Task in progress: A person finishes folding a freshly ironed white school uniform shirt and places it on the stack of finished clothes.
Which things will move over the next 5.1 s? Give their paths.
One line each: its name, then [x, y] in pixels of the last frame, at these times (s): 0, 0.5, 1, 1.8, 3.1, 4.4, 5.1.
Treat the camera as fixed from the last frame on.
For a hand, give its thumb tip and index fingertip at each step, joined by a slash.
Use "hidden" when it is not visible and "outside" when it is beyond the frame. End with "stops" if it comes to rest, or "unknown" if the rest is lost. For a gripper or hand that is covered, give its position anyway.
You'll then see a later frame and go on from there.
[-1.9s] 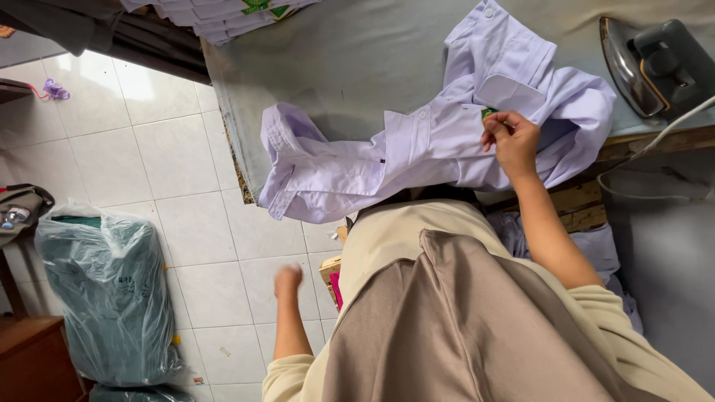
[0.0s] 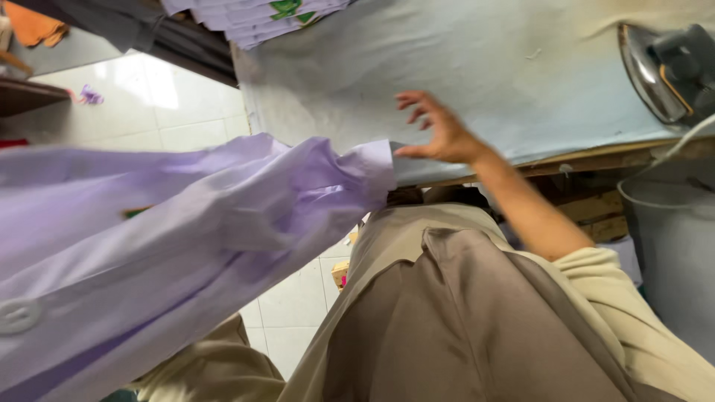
white long-sleeved uniform shirt: hidden [211, 269] [348, 89] [364, 81] [397, 107] [386, 85] [388, 91]
grey electric iron: [670, 73] [670, 73] [670, 73] outside outside stops
right hand: [403, 165]/[402, 106] [487, 121]/[474, 122] outside outside [636, 70]/[650, 62] [674, 6]/[658, 24] [648, 55]/[651, 60]

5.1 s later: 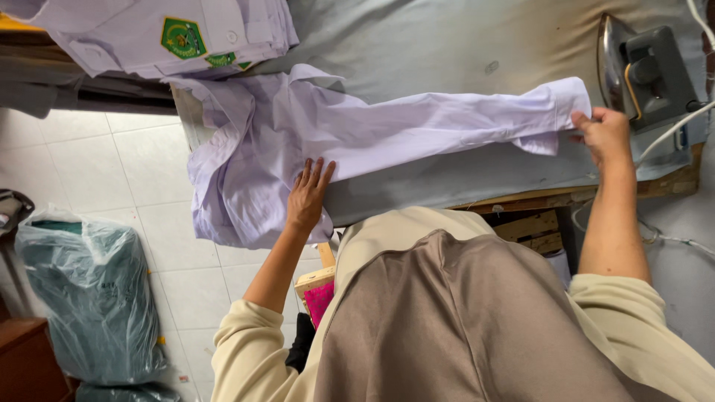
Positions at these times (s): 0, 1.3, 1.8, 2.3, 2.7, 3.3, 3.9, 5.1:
white long-sleeved uniform shirt: [330, 136] [331, 121] [322, 127] [325, 133] [328, 139] [351, 137] [365, 133] [320, 133]
left hand: [314, 194]/[333, 169] [302, 85]/[286, 70] [313, 182]/[324, 151] [315, 189]/[320, 160] [300, 201]/[309, 182] [355, 173]/[345, 104] [353, 129]/[353, 103] [314, 185]/[329, 155]
right hand: [570, 113]/[573, 117] [546, 120]/[562, 134] [554, 135]/[562, 148] [559, 136]/[575, 148] [558, 151]/[571, 159] [557, 115]/[546, 116] [538, 125]/[536, 103] [513, 132]/[535, 101]

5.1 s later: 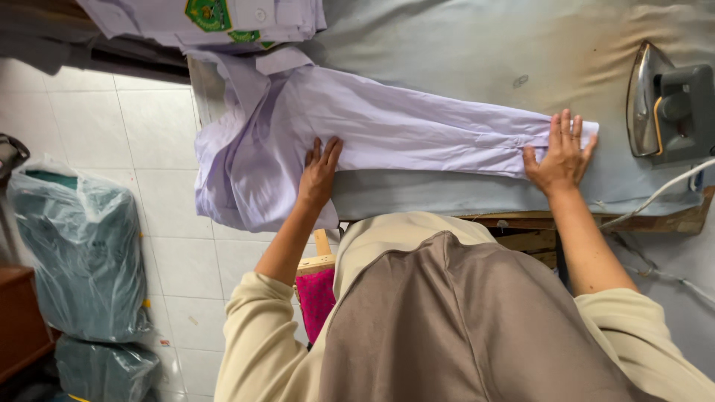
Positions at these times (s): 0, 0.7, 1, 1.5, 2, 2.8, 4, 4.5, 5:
white long-sleeved uniform shirt: [335, 123] [329, 120] [339, 124] [341, 126] [341, 120] [336, 133] [359, 149] [351, 143] [347, 138]
grey electric iron: [670, 106] [670, 106] [670, 106] [670, 106] [670, 106] [670, 106] [677, 100] [555, 124] [446, 123]
left hand: [322, 175]/[341, 147] [343, 180]/[342, 143] [332, 144]/[322, 146] [326, 134]/[329, 130] [324, 177]/[334, 143] [333, 189]/[345, 158] [364, 115]/[362, 89] [345, 95]/[340, 90] [342, 92]/[334, 92]
right hand: [531, 149]/[558, 120] [534, 83]/[532, 85] [522, 246]/[516, 246] [543, 165]/[557, 129] [542, 176]/[560, 144] [577, 174]/[570, 146] [670, 89]/outside [537, 125]/[569, 140] [416, 121]/[448, 120]

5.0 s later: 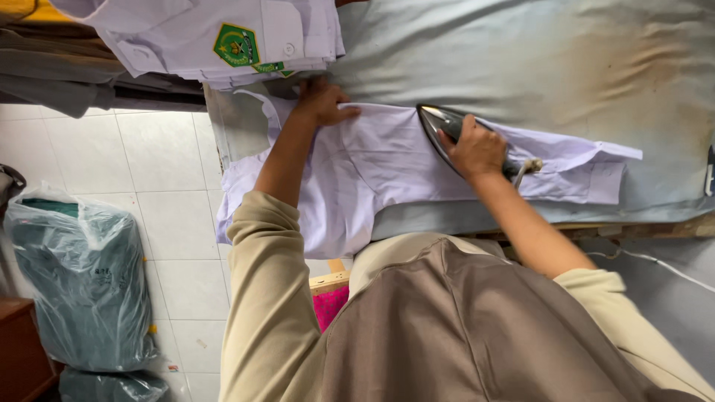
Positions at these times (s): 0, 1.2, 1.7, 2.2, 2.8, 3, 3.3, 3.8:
white long-sleeved uniform shirt: [369, 162] [345, 163] [344, 163] [344, 165] [346, 165] [350, 164] [355, 167] [361, 159]
grey electric iron: [464, 142] [380, 138] [384, 174] [389, 191] [392, 169] [415, 172] [417, 121] [468, 121]
left hand: [363, 118]/[353, 118] [336, 122]/[317, 109] [327, 136]/[321, 142] [322, 138]/[320, 145] [322, 138]/[320, 145] [323, 139]/[323, 146] [322, 140]/[321, 146] [376, 218]/[368, 212]
right hand: [438, 144]/[470, 142] [365, 132]/[388, 130] [369, 165]/[393, 167] [375, 184]/[399, 183] [380, 165]/[406, 162] [401, 168]/[431, 168] [407, 107]/[434, 104] [464, 104]/[490, 110]

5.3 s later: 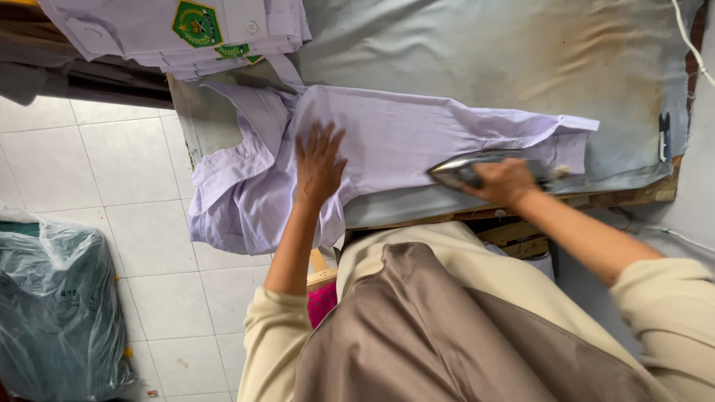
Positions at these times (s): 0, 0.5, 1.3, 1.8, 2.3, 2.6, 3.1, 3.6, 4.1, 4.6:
white long-sleeved uniform shirt: [363, 147] [363, 147] [363, 147] [363, 147] [363, 147] [363, 147] [341, 150] [331, 152] [329, 159] [341, 151]
grey electric iron: [489, 172] [462, 119] [531, 109] [446, 119] [498, 114] [388, 102] [444, 126] [380, 127] [359, 148] [508, 167]
left hand: [345, 169]/[340, 139] [346, 166]/[326, 116] [349, 165]/[325, 113] [351, 165]/[323, 115] [348, 166]/[322, 114] [348, 167]/[321, 115] [352, 210]/[340, 189] [343, 211]/[338, 211] [340, 210]/[337, 209] [396, 155]/[391, 126]
right hand: [459, 195]/[483, 184] [433, 129]/[459, 115] [507, 130]/[535, 117] [427, 146]/[445, 128] [472, 138]/[496, 120] [362, 120]/[382, 102] [418, 144]/[443, 128] [356, 135]/[380, 125] [339, 150]/[363, 146] [489, 168]/[524, 170]

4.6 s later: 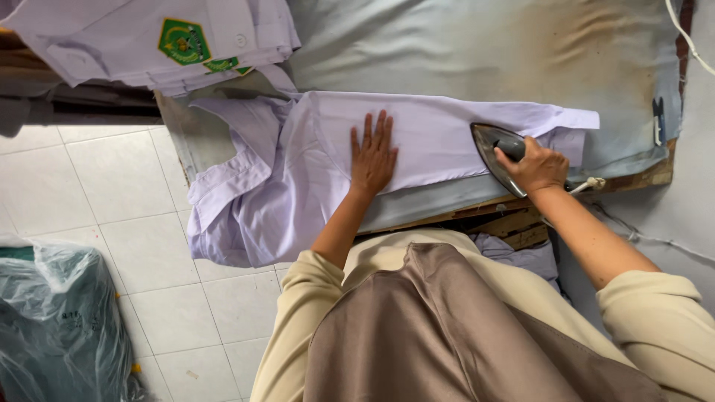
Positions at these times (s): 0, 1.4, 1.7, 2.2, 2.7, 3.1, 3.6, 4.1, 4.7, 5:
white long-sleeved uniform shirt: [341, 156] [341, 156] [341, 156] [341, 156] [341, 156] [341, 156] [362, 155] [363, 148] [356, 152] [351, 148]
grey electric iron: [508, 159] [532, 95] [544, 68] [598, 113] [573, 119] [614, 58] [623, 49] stops
left hand: [395, 155]/[388, 126] [393, 143]/[377, 114] [393, 144]/[378, 115] [395, 144]/[380, 116] [394, 144]/[378, 115] [397, 144]/[381, 115] [516, 148]/[530, 137] [604, 133]/[572, 129] [580, 128]/[567, 128] [556, 137]/[554, 135]
right hand: [490, 161]/[525, 160] [511, 119]/[538, 104] [526, 80]/[558, 68] [577, 126]/[614, 119] [555, 136]/[585, 128] [583, 66]/[631, 59] [584, 137]/[588, 135] [573, 145]/[584, 144] [564, 141]/[572, 141] [560, 146]/[564, 145]

